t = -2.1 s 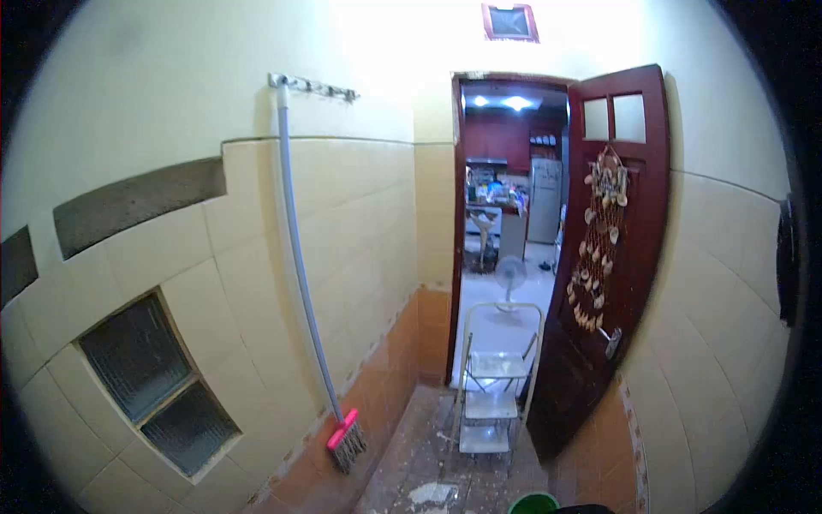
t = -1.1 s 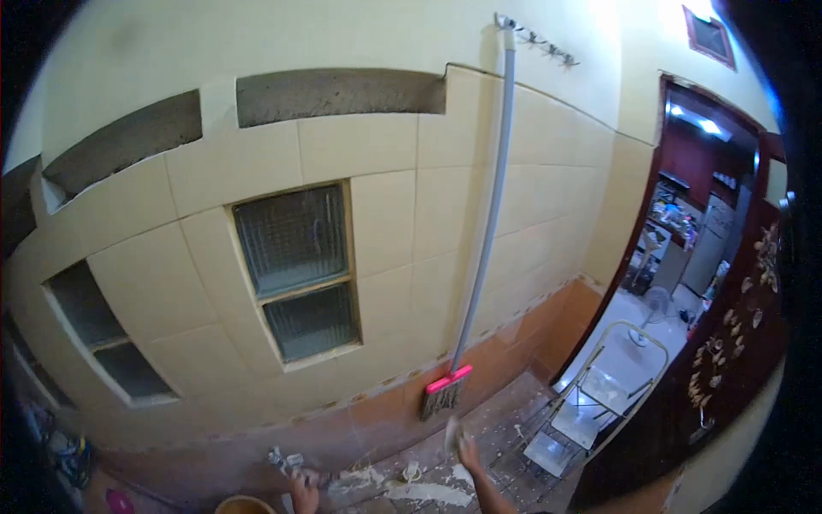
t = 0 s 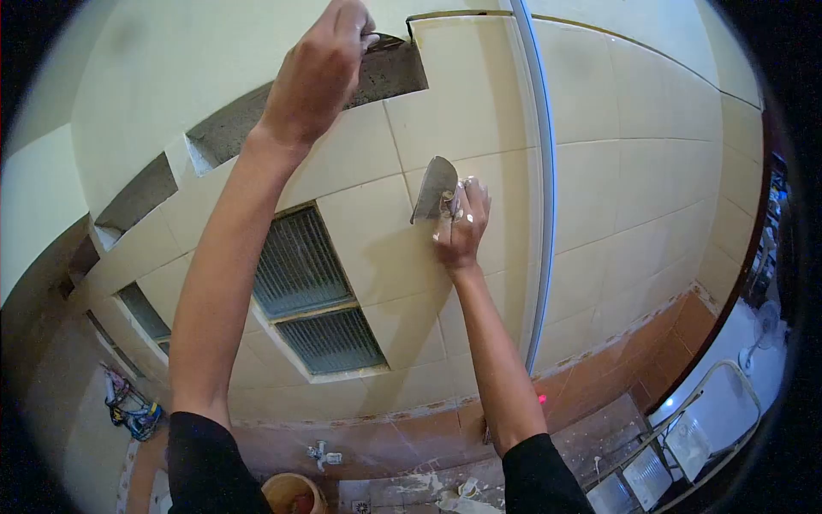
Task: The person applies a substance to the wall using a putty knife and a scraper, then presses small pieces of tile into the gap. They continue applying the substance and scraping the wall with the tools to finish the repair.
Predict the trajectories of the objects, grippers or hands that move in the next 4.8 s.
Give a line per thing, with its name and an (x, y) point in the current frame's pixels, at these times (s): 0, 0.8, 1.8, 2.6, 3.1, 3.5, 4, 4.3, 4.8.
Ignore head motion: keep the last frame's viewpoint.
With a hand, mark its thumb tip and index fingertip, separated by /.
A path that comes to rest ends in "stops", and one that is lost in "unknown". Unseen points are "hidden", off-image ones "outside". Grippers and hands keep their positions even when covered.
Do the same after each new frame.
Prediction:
dark triangular scraper: (383, 42) (364, 54) (366, 42) (359, 37) (373, 38) (372, 40) (366, 45) (369, 64) (366, 43)
left hand: (364, 36)/(357, 31) (355, 34)/(337, 28) (347, 25)/(330, 2) (357, 25)/(340, 17) (364, 27)/(352, 4) (368, 30)/(352, 17) (364, 26)/(341, 15) (369, 48)/(351, 37) (369, 42)/(355, 31)

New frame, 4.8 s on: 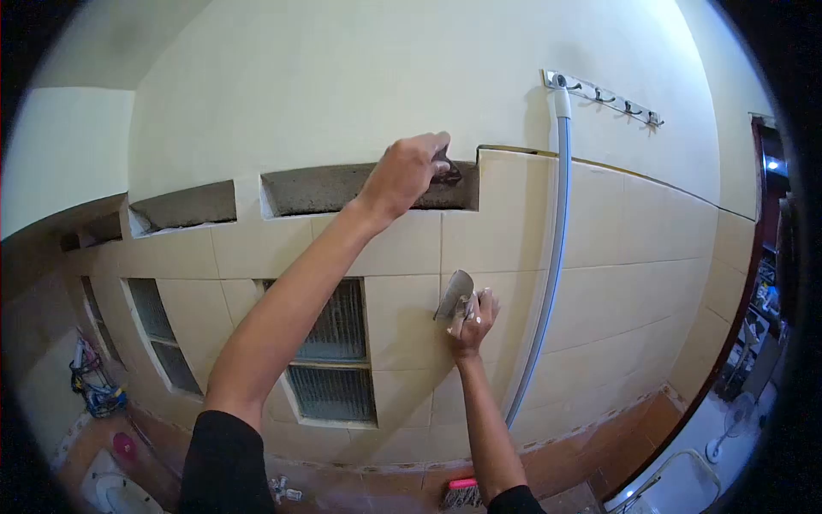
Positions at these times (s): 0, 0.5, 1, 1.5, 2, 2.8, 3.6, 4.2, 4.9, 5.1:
dark triangular scraper: (446, 170) (432, 198) (448, 166) (446, 162) (455, 185) (448, 194) (451, 185) (430, 176) (425, 185) (425, 183)
left hand: (448, 169)/(440, 156) (428, 184)/(426, 174) (449, 162)/(438, 149) (451, 163)/(441, 149) (443, 153)/(437, 146) (448, 171)/(440, 160) (446, 158)/(432, 155) (434, 155)/(420, 150) (422, 161)/(413, 148) (423, 163)/(411, 156)

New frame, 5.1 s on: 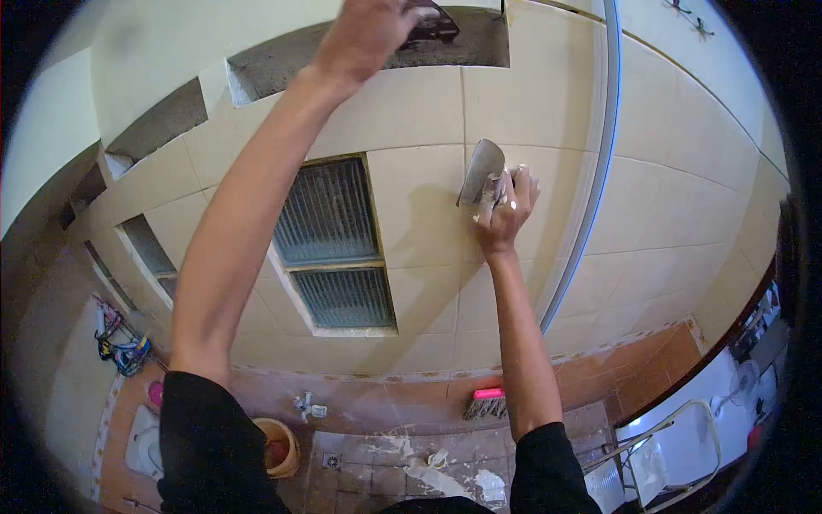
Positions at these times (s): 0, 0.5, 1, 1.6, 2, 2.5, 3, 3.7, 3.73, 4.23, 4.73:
dark triangular scraper: (434, 24) (422, 13) (387, 11) (374, 15) (351, 19) (342, 33) (333, 51) (273, 45) (259, 39) (258, 52) (259, 68)
left hand: (429, 0)/outside (408, 3)/outside outside (367, 9)/(347, 8) (341, 8)/(324, 4) (321, 20)/(304, 14) (307, 27)/(294, 21) (271, 36)/(257, 37) (256, 29)/(245, 36) (254, 55)/(239, 54) (234, 56)/(225, 51)

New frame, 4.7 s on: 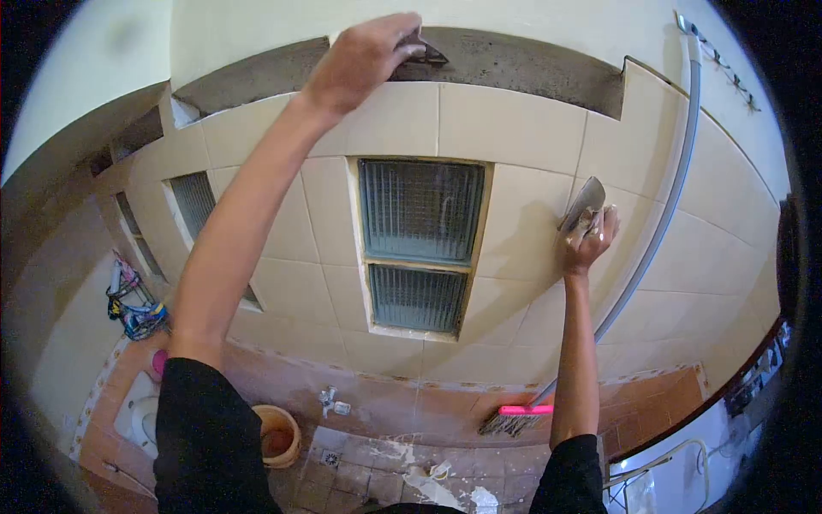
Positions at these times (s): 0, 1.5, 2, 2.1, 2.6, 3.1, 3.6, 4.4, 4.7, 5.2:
dark triangular scraper: (424, 51) (260, 463) (335, 410) (352, 420) (411, 437) (416, 443) (420, 438) (428, 432) (417, 445) (428, 464)
silver putty knife: (584, 204) (443, 448) (368, 460) (369, 467) (395, 472) (395, 470) (377, 482) (366, 480) (330, 461) (306, 457)
left hand: (402, 29)/(389, 20) (241, 478)/(242, 474) (345, 452)/(351, 450) (353, 460)/(359, 456) (398, 487)/(380, 467) (396, 481)/(386, 474) (376, 486)/(372, 486) (370, 480)/(363, 479) (334, 466)/(328, 465) (310, 462)/(308, 458)
right hand: (582, 212)/(591, 206) (444, 432)/(440, 439) (351, 445)/(348, 441) (356, 451)/(356, 454) (395, 453)/(392, 455) (395, 460)/(390, 451) (401, 453)/(394, 447) (443, 448)/(444, 447) (423, 441)/(432, 441) (436, 462)/(451, 461)

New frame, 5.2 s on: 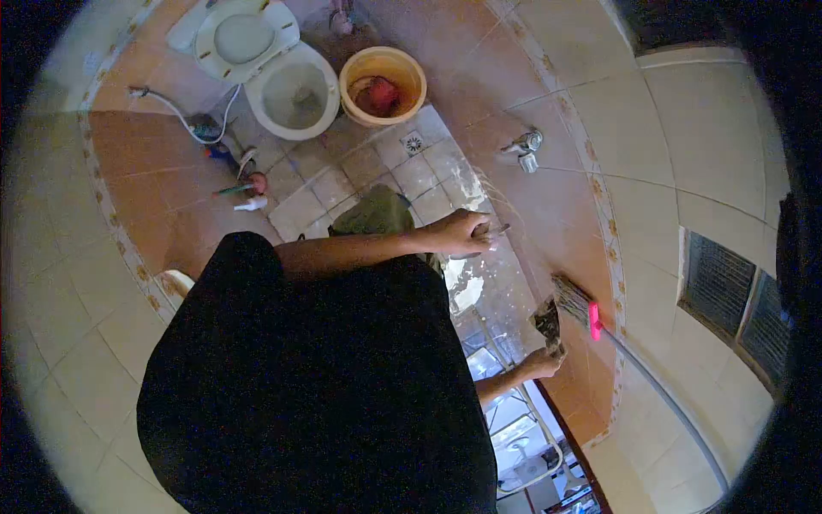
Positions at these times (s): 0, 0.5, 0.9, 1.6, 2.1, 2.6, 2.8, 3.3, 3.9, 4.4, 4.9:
dark triangular scraper: (547, 323) (544, 314) (620, 312) hidden hidden hidden hidden hidden hidden hidden hidden
silver putty knife: (485, 234) (478, 223) (444, 214) (464, 208) (446, 200) (427, 173) (440, 176) (424, 177) (439, 179) (422, 173) (418, 168)
left hand: (488, 249)/(484, 233) (479, 238)/(474, 223) (466, 215)/(459, 205) (464, 213)/(475, 196) (449, 201)/(452, 182) (449, 192)/(442, 181) (448, 187)/(438, 182) (434, 184)/(430, 179) (454, 187)/(443, 173) (435, 185)/(420, 174) (443, 184)/(429, 174)
right hand: (559, 338)/(560, 342) (554, 333)/(560, 329) (632, 335)/(634, 329) unknown

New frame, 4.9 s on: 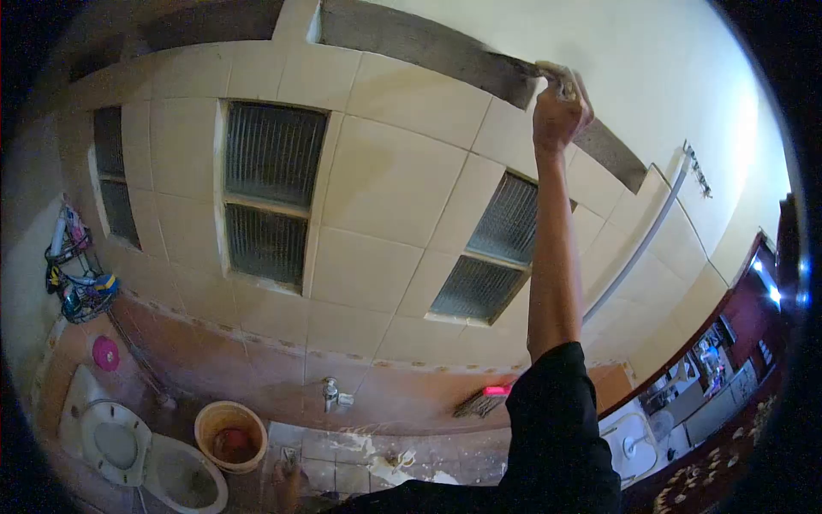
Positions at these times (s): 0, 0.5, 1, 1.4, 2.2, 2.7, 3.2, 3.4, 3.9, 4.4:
dark triangular scraper: (521, 66) (510, 72) (514, 64) (500, 79) (493, 63) (497, 57) (496, 58) (491, 58) (465, 56) (459, 37)
silver putty knife: (288, 464) (293, 465) hidden hidden (292, 462) (417, 72) (420, 109) stops
left hand: (307, 459)/(297, 462) (303, 434)/(293, 436) (295, 400)/(285, 401) (295, 397)/(287, 398) (292, 457)/(286, 460) (413, 98)/(408, 69) (418, 119)/(420, 88) (416, 120)/(418, 90) (417, 120)/(418, 91) (415, 122)/(418, 83)
right hand: (549, 79)/(540, 65) (547, 73)/(537, 59) (541, 68)/(532, 58) (534, 76)/(527, 64) (523, 59)/(517, 46) (522, 55)/(516, 46) (517, 53)/(512, 44) (513, 58)/(508, 47) (500, 49)/(493, 41) (479, 40)/(474, 30)

